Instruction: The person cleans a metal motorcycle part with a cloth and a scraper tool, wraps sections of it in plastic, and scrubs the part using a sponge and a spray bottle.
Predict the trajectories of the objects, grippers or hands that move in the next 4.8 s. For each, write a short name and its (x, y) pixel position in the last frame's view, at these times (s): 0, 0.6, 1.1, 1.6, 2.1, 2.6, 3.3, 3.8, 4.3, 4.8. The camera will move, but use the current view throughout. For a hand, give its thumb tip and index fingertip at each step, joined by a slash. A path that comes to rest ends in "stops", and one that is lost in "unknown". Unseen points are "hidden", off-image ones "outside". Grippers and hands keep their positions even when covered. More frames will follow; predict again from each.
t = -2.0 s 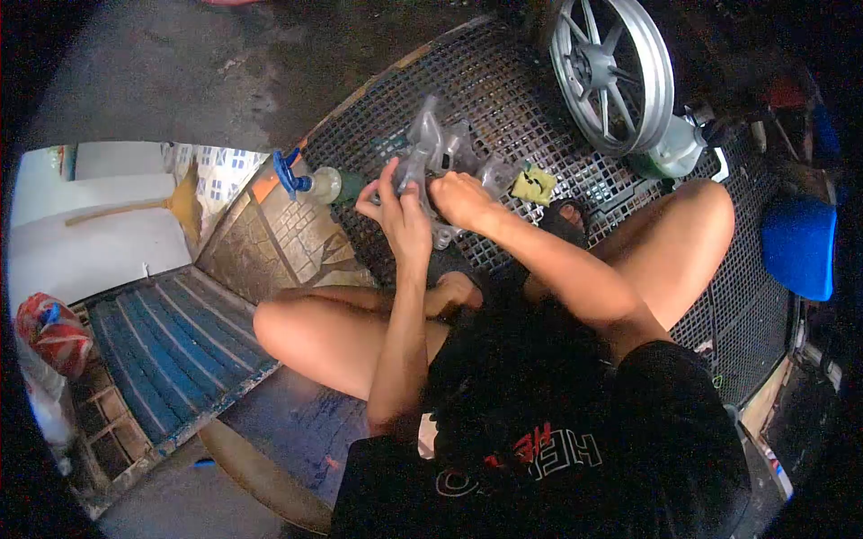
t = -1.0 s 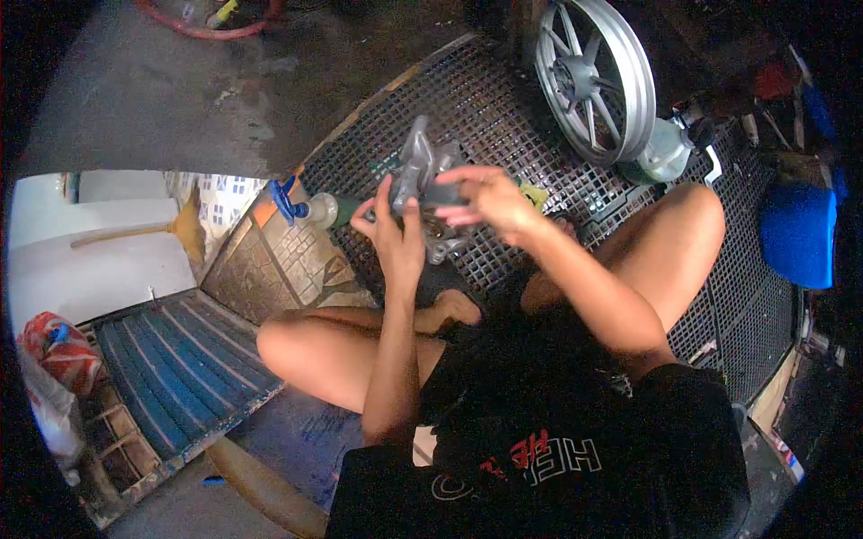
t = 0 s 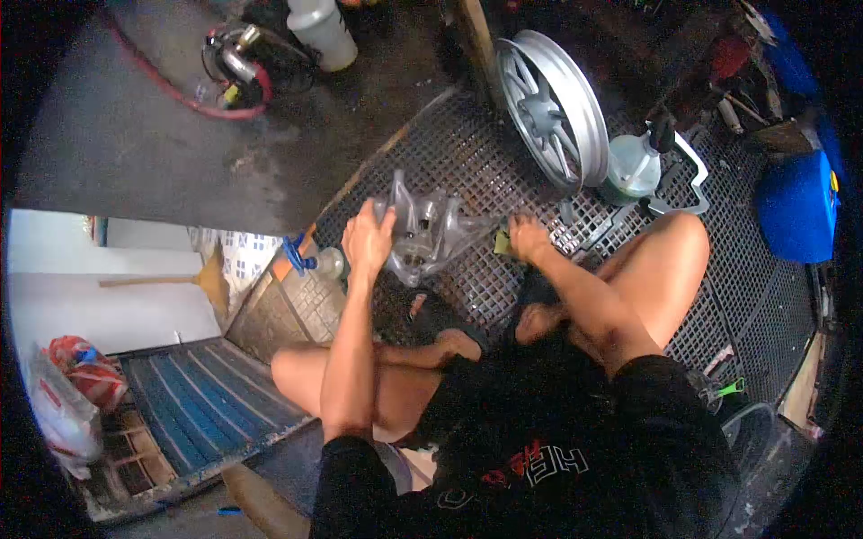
grey metal swingarm bracket: (427, 232) (334, 220) stops
yellow sponge: (503, 241) (504, 198) (380, 134) (292, 104) (296, 117) (368, 192) (382, 216) (388, 222) (431, 218) (465, 226)
green spray bottle with blue trigger: (324, 261) (324, 261) (324, 261) (324, 261) (324, 261) (324, 261) (328, 259) (388, 285) (428, 278) (438, 280)
left hand: (391, 209)/(371, 203) (426, 239)/(418, 242) (243, 137)/(224, 139) (232, 5)/(230, 18) (235, 29)/(239, 20) (312, 282)/(270, 264) (321, 250)/(316, 226) (393, 258)/(388, 248) (435, 261)/(432, 237) (452, 262)/(448, 246)
right hand: (512, 245)/(511, 217) (508, 193)/(509, 177) (392, 115)/(374, 116) (299, 78)/(289, 81) (295, 94)/(286, 94) (370, 170)/(368, 175) (397, 197)/(388, 204) (394, 202)/(390, 208) (442, 197)/(441, 200) (473, 225)/(471, 214)

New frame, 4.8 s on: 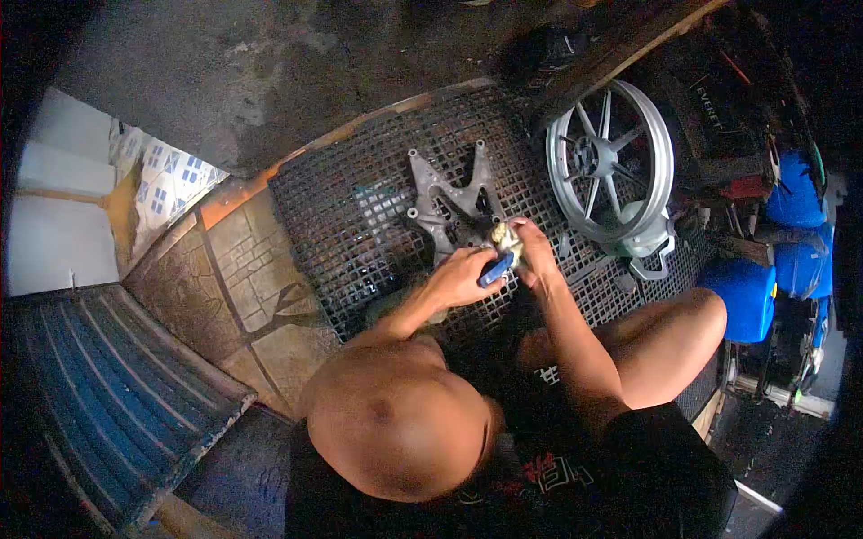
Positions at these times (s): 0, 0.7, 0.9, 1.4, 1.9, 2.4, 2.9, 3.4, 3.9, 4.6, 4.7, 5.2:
yellow sponge: (504, 240) (512, 245) (518, 242) (536, 241) (535, 237) (531, 241) (527, 242) (530, 247) (527, 257) (482, 262) (472, 255) (469, 234)
green spray bottle with blue trigger: (458, 291) (458, 290) (456, 288) (442, 286) (430, 284) (421, 282) (406, 285) (400, 306) (407, 321) (425, 300) (423, 299) (412, 301)
left hand: (505, 283)/(496, 261) (508, 284)/(499, 259) (502, 278)/(491, 258) (482, 272)/(470, 257) (464, 263)/(446, 250) (452, 262)/(434, 254) (429, 267)/(413, 256) (427, 302)/(414, 294) (442, 328)/(437, 316) (462, 297)/(449, 287) (460, 295)/(447, 285) (461, 284)/(451, 272)
right hand: (507, 240)/(503, 226) (519, 233)/(510, 231) (525, 233)/(518, 229) (548, 227)/(542, 224) (549, 222)/(542, 218) (544, 227)/(538, 224) (540, 227)/(531, 221) (542, 232)/(533, 231) (538, 242)/(529, 243) (485, 247)/(482, 245) (479, 243)/(477, 244) (484, 222)/(480, 224)

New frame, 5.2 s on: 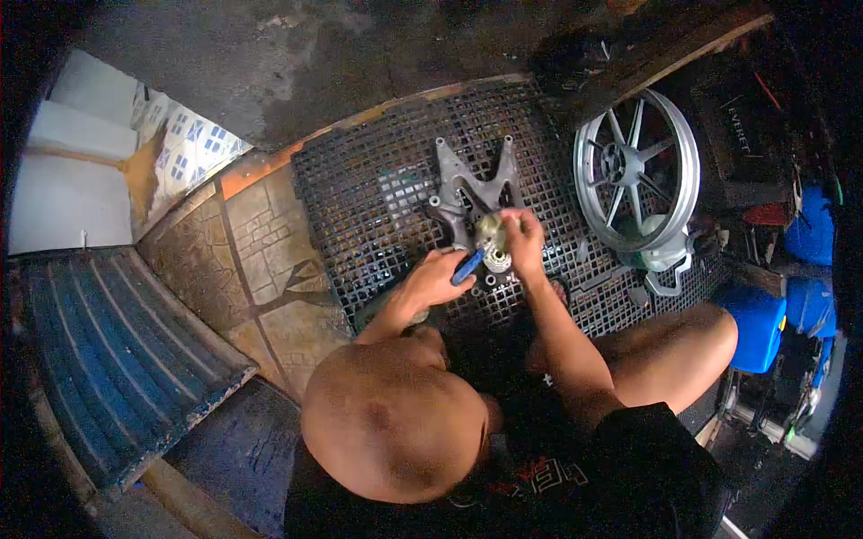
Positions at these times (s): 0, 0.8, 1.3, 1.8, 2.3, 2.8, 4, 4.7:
yellow sponge: (489, 228) (532, 213) (526, 196) (496, 169) (499, 160) (475, 188) (437, 153) (474, 202)
green spray bottle with blue trigger: (425, 290) (444, 281) (441, 269) (422, 261) (417, 269) (416, 269) (392, 280) (390, 291)
left hand: (477, 277)/(468, 264) (495, 275)/(484, 264) (482, 254)/(469, 247) (464, 238)/(454, 226) (456, 251)/(446, 239) (450, 248)/(438, 233) (419, 261)/(408, 256) (417, 270)/(406, 261)
right hand: (506, 217)/(502, 219) (532, 217)/(538, 207) (527, 200)/(531, 197) (503, 185)/(501, 172) (514, 171)/(505, 163) (486, 195)/(481, 193) (441, 153)/(440, 151) (479, 217)/(473, 207)

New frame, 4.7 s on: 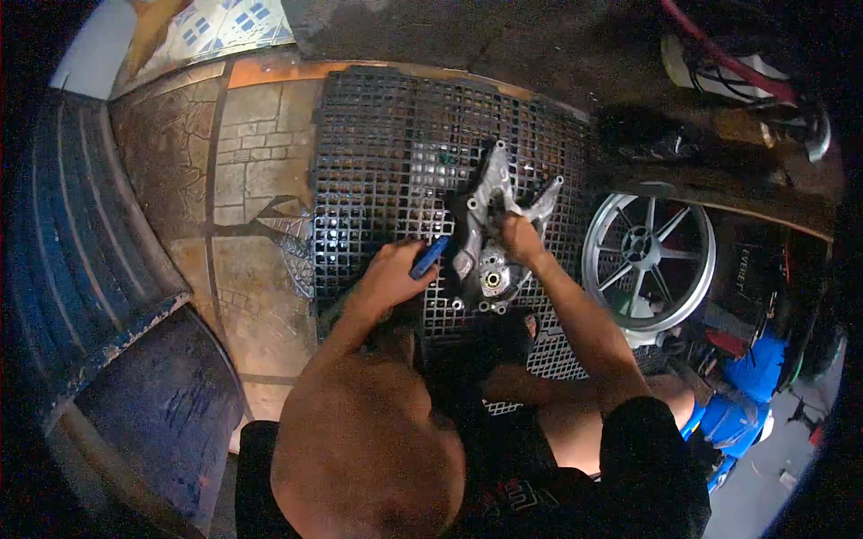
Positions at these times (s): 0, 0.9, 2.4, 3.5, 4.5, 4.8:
yellow sponge: (502, 216) (441, 194) (491, 293) (495, 286) (495, 256) (504, 239)
green spray bottle with blue trigger: (394, 279) (389, 288) (389, 315) (412, 309) (410, 302) (408, 299)
left hand: (434, 269)/(422, 252) (426, 281)/(416, 262) (441, 332)/(430, 318) (467, 325)/(461, 310) (454, 299)/(450, 275) (453, 298)/(449, 273)
right hand: (500, 233)/(497, 220) (436, 208)/(448, 206) (498, 301)/(493, 293) (498, 283)/(496, 274) (493, 275)/(491, 270) (508, 252)/(510, 237)

